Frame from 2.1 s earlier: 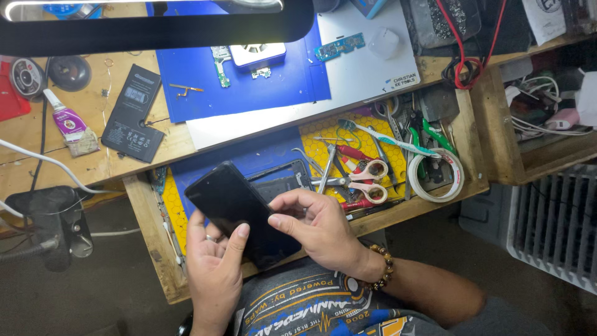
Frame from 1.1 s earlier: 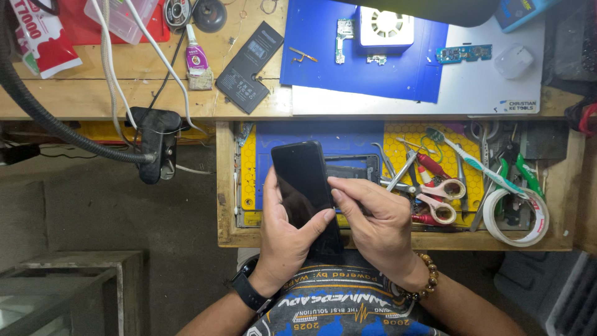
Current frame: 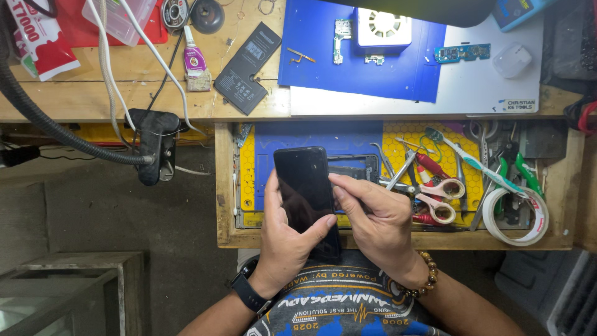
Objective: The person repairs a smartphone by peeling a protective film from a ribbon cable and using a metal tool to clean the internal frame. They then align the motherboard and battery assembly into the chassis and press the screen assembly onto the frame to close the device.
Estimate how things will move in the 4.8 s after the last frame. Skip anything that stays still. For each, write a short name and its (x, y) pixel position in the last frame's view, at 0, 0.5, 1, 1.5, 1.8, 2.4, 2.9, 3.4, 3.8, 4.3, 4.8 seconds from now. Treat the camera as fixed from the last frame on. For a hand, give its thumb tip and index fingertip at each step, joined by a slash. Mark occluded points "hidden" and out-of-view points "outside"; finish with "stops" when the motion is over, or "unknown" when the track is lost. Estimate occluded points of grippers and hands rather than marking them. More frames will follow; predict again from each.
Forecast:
black smartphone: (307, 200) (307, 199) (308, 200) (309, 200) (309, 201) (304, 199) (306, 200) (306, 200) (309, 198) (307, 199) (291, 182)
left hand: (332, 218)/(289, 160) (332, 218)/(291, 160) (333, 219)/(293, 158) (333, 219)/(291, 159) (333, 220)/(293, 159) (322, 213)/(296, 160) (313, 208)/(303, 164) (306, 202)/(313, 173) (298, 194)/(317, 192) (309, 205)/(306, 172) (312, 196)/(279, 144)
right hand: (339, 190)/(333, 175) (338, 191)/(334, 176) (339, 190)/(335, 176) (340, 191)/(336, 176) (339, 189)/(335, 173) (332, 209)/(323, 187) (330, 214)/(321, 186) (329, 215)/(321, 185) (329, 213)/(318, 186) (326, 219)/(316, 194) (322, 225)/(310, 198)

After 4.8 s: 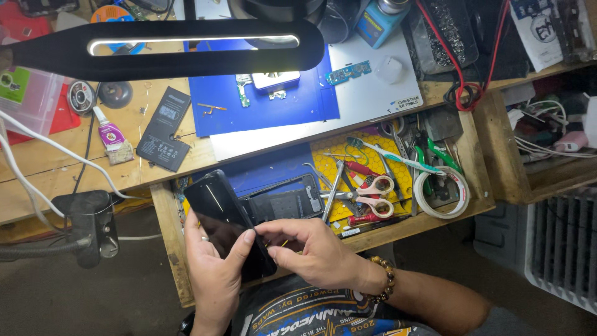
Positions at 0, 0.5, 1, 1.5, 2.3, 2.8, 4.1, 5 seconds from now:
black smartphone: (229, 225) (227, 221) (230, 218) (231, 217) (243, 220) (253, 223) (264, 230) (264, 231)
left hand: (251, 232)/(209, 193) (248, 228)/(208, 195) (250, 225)/(212, 194) (249, 222)/(215, 195) (269, 227)/(219, 195) (278, 232)/(230, 193) (288, 241)/(242, 197) (288, 244)/(243, 200)
right hand: (272, 255)/(255, 233) (273, 266)/(255, 235) (279, 262)/(257, 232) (280, 259)/(261, 228) (284, 249)/(276, 242) (286, 243)/(275, 222) (290, 230)/(279, 217) (288, 231)/(274, 208)

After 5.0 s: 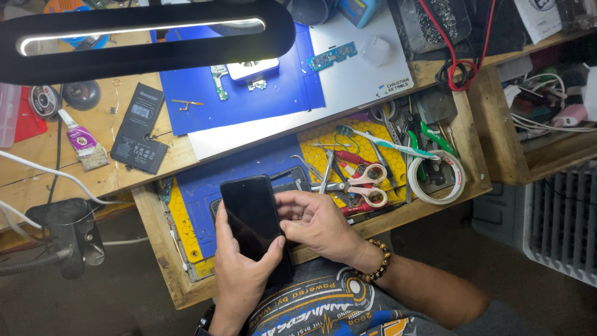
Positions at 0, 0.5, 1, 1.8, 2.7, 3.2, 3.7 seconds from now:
left hand: (281, 240)/(233, 197) (283, 241)/(234, 195) (287, 240)/(231, 192) (286, 248)/(228, 197) stops
right hand: (281, 227)/(265, 203) (282, 224)/(267, 204) (284, 213)/(273, 200) (279, 200)/(264, 175) (286, 187)/(272, 180) (287, 183)/(274, 180) (283, 183)/(270, 181)

